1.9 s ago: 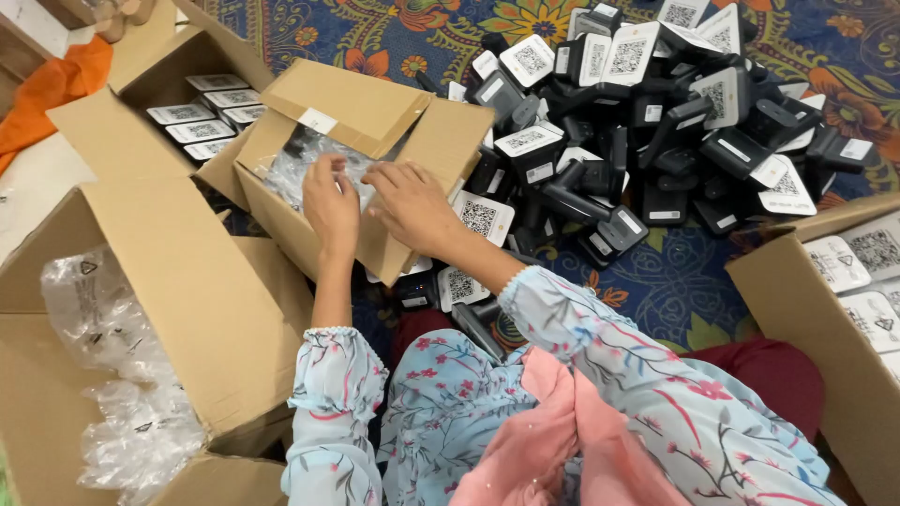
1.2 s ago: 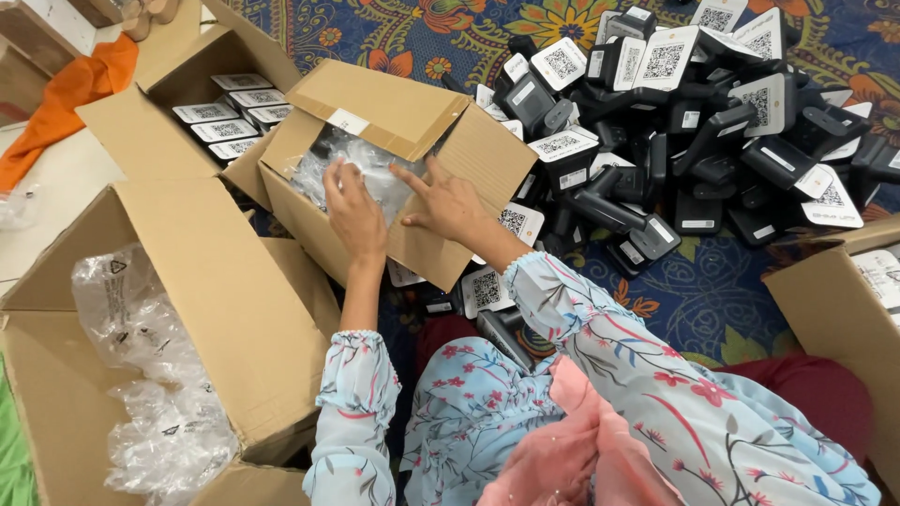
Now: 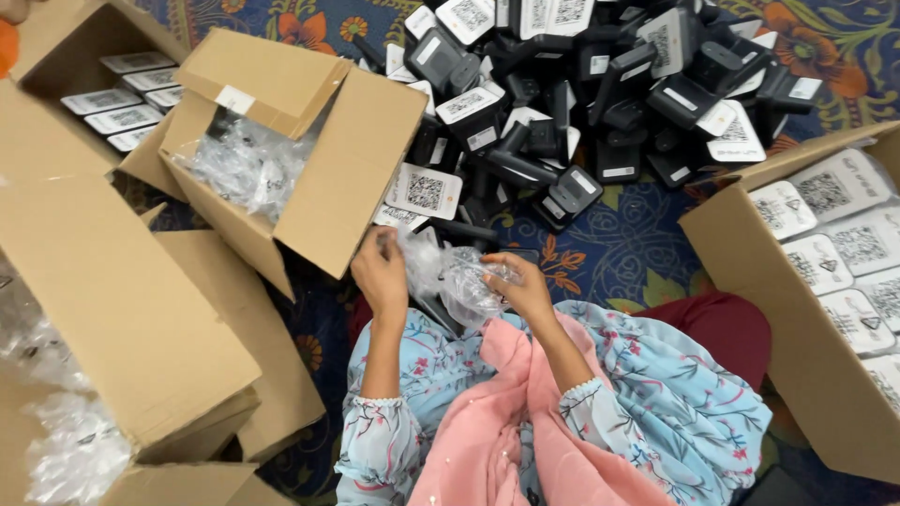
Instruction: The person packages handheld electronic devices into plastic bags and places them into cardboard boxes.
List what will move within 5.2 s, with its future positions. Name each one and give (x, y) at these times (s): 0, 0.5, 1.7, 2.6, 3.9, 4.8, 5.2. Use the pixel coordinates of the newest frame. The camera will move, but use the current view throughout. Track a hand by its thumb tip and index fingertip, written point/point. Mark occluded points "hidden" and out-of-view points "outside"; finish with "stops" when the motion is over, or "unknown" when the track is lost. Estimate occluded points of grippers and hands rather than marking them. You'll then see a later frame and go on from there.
clear plastic bag: (471, 281) (481, 267) (519, 252) (500, 265) (483, 244) (535, 236) (562, 227)
clear plastic bag: (419, 259) (345, 304) stops
black device with white QR code face: (521, 293) (521, 293) (521, 293) (521, 293) (574, 273) (545, 295) (579, 257)
left hand: (398, 238)/(398, 235) (461, 255)/(436, 233) (463, 240)/(465, 236) (486, 259)/(473, 229) (497, 255)/(517, 236) (549, 214)/(565, 201) (536, 271)/(567, 254)
right hand: (482, 282)/(479, 264) (503, 264)/(498, 246) (639, 243)/(626, 239) (531, 254)/(533, 243) (574, 293)/(590, 278) (580, 304)/(568, 286) (604, 278)/(585, 276)

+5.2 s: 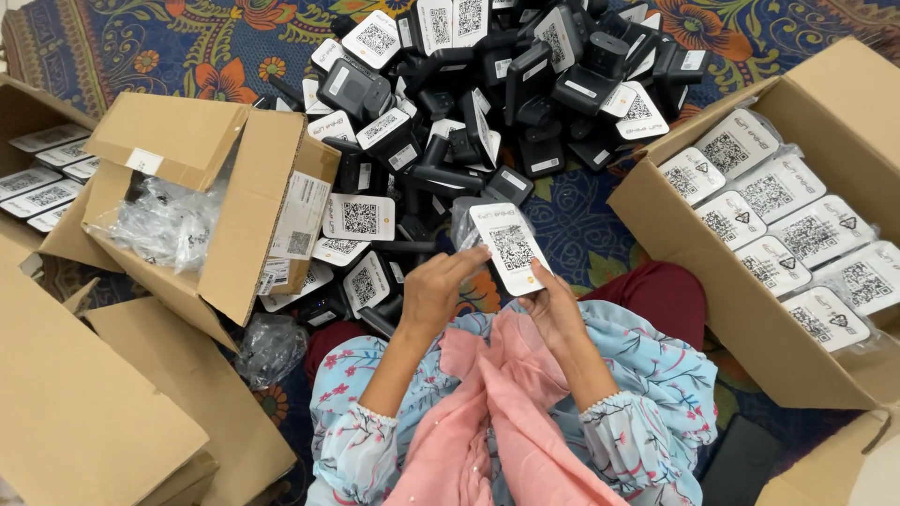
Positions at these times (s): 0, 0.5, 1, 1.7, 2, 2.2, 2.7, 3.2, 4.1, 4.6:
clear plastic bag: (471, 225) (474, 212) (487, 255) (483, 284) (470, 289) (472, 277) (476, 273) (479, 273) (480, 280) (556, 206)
black device with white QR code face: (509, 249) (489, 260) (484, 260) (483, 291) (470, 296) (472, 290) (475, 288) (478, 286) (480, 287) (556, 207)
left hand: (463, 271)/(486, 250) (491, 269)/(491, 242) (513, 303)/(522, 288) (469, 280)/(469, 267) (449, 272)/(469, 250) (448, 267)/(458, 262) (402, 244)/(398, 207) (453, 248)/(456, 249) (479, 274)/(466, 259) (525, 234)/(520, 218)
right hand: (536, 263)/(521, 265) (511, 280)/(505, 275) (518, 296)/(514, 272) (488, 272)/(482, 267) (477, 289)/(472, 267) (507, 274)/(480, 257) (543, 220)/(553, 195) (508, 255)/(497, 246) (485, 242)/(487, 247) (560, 235)/(556, 218)

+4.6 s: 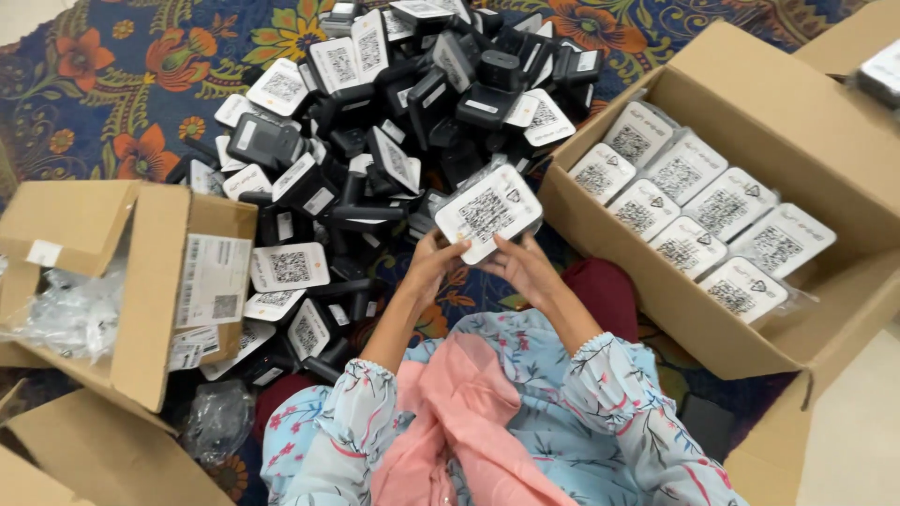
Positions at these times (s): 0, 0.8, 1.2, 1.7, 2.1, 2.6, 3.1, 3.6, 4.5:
clear plastic bag: (488, 211) (720, 178) (688, 190) (679, 164) stops
clear plastic bag: (218, 420) (218, 420) (218, 420) (218, 420) (218, 420) (247, 402) (350, 315) (426, 281) (392, 266)
black device with white QR code face: (488, 212) (719, 179) (688, 192) (679, 164) stops
black device with white QR code face: (433, 206) (433, 206) (433, 206) (433, 206) (433, 206) (433, 206) (433, 206) (433, 206) (431, 273)
left hand: (467, 241)/(463, 226) (662, 191)/(668, 167) (634, 209)/(648, 188) (462, 200)/(467, 173) (266, 326)/(258, 314) (254, 400)/(248, 394) (356, 287)/(349, 280) (422, 283)/(429, 254) (373, 287)/(383, 263)
right hand: (499, 237)/(496, 221) (701, 202)/(758, 160) (674, 216)/(722, 190) (517, 188)/(529, 165) (310, 307)/(300, 295) (281, 357)/(268, 346) (382, 304)/(381, 268) (468, 235)/(462, 225) (438, 293)/(435, 254)

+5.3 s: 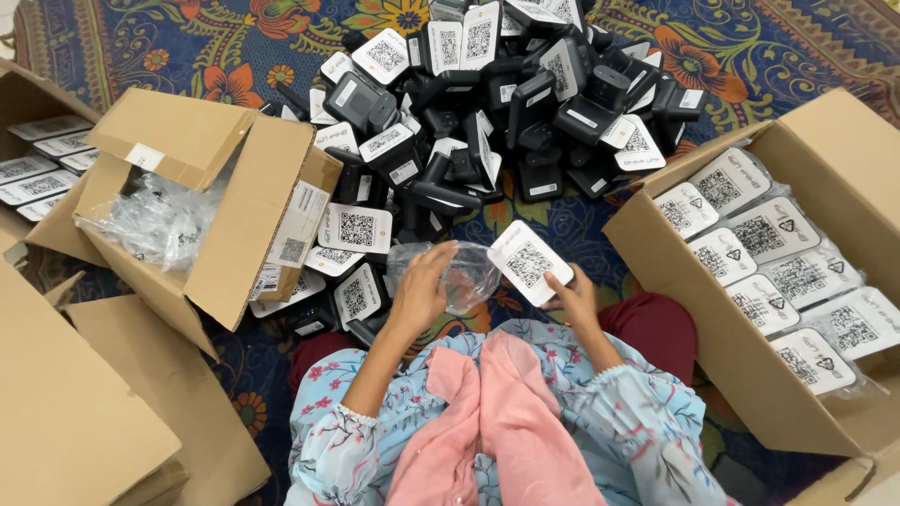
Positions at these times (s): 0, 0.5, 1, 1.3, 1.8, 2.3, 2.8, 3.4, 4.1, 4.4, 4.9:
clear plastic bag: (450, 275) (472, 265) (449, 265) (479, 254) (507, 284) (478, 290) (489, 288) (491, 287) (489, 303) (490, 303) (495, 283)
black device with white QR code face: (530, 263) (521, 288) (513, 295) (515, 279) (492, 282) (477, 315) (484, 317) (488, 317) (488, 314) (489, 311) (495, 283)
left hand: (435, 285)/(454, 248) (460, 286)/(494, 240) (482, 301)/(509, 266) (510, 320)/(534, 289) (528, 334)/(550, 289) (443, 289)/(454, 260) (429, 231)/(442, 217) (468, 274)/(473, 263) (478, 279)/(472, 271) (497, 307)/(498, 275) (485, 270)/(470, 269)
right hand: (547, 277)/(550, 269) (557, 296)/(546, 283) (530, 298)/(529, 295) (545, 289)/(541, 285) (503, 290)/(511, 290) (475, 269)/(478, 269) (547, 266)/(535, 244) (522, 288)/(517, 277) (500, 280)/(497, 271) (495, 277)/(490, 275) (531, 279)/(531, 282)

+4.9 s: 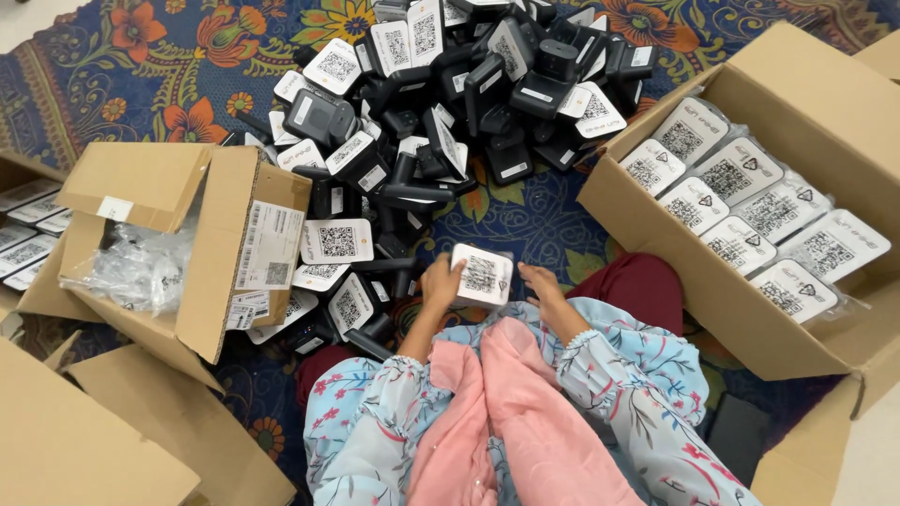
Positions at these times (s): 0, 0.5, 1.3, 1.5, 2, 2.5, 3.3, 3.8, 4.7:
clear plastic bag: (481, 275) (548, 216) (819, 231) (797, 238) (783, 218) stops
clear plastic bag: hidden hidden hidden hidden hidden hidden (165, 256) (205, 234) (446, 253)
black device with white QR code face: (481, 275) (548, 216) (817, 233) (796, 240) (783, 218) stops
left hand: (470, 264)/(456, 264) (518, 244)/(508, 220) (761, 236)/(773, 212) (745, 238)/(772, 217) (659, 224)/(677, 195) (407, 204)/(399, 169) (179, 276)/(173, 273) (212, 286)/(201, 260) (380, 244)/(379, 261)
right hand: (519, 265)/(520, 268) (543, 243)/(569, 207) (776, 263)/(832, 244) (765, 271)/(818, 243) (677, 228)/(739, 208) (417, 223)/(420, 194) (208, 278)/(184, 257) (213, 274)/(195, 248) (500, 221)/(494, 221)

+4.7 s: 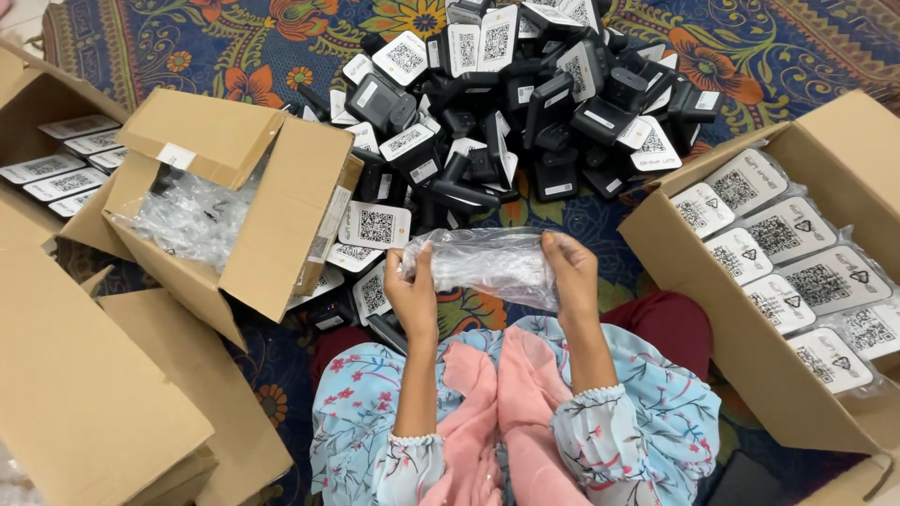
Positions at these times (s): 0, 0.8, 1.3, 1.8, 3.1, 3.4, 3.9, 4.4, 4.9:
clear plastic bag: (485, 264) (464, 265) (490, 274) (473, 273) (513, 267) (524, 261) (532, 257) (522, 271) (468, 276)
black device with white QR code face: (654, 145) (654, 145) (654, 145) (654, 145) (654, 145) (615, 156) (638, 137) (598, 236) (520, 279)
left hand: (423, 246)/(419, 263) (381, 256)/(380, 254) (427, 248)/(410, 256) (391, 246)/(403, 263) (534, 284)/(552, 281) (542, 268)/(564, 253) (531, 262)/(546, 241) (505, 261)/(521, 244) (465, 275)/(478, 229)
right hand: (543, 240)/(536, 240) (566, 232)/(558, 248) (566, 232)/(536, 234) (540, 264)/(528, 264) (618, 188)/(596, 212) (619, 155)/(643, 144) (642, 132)/(663, 124) (620, 268)/(623, 236) (557, 284)/(538, 270)

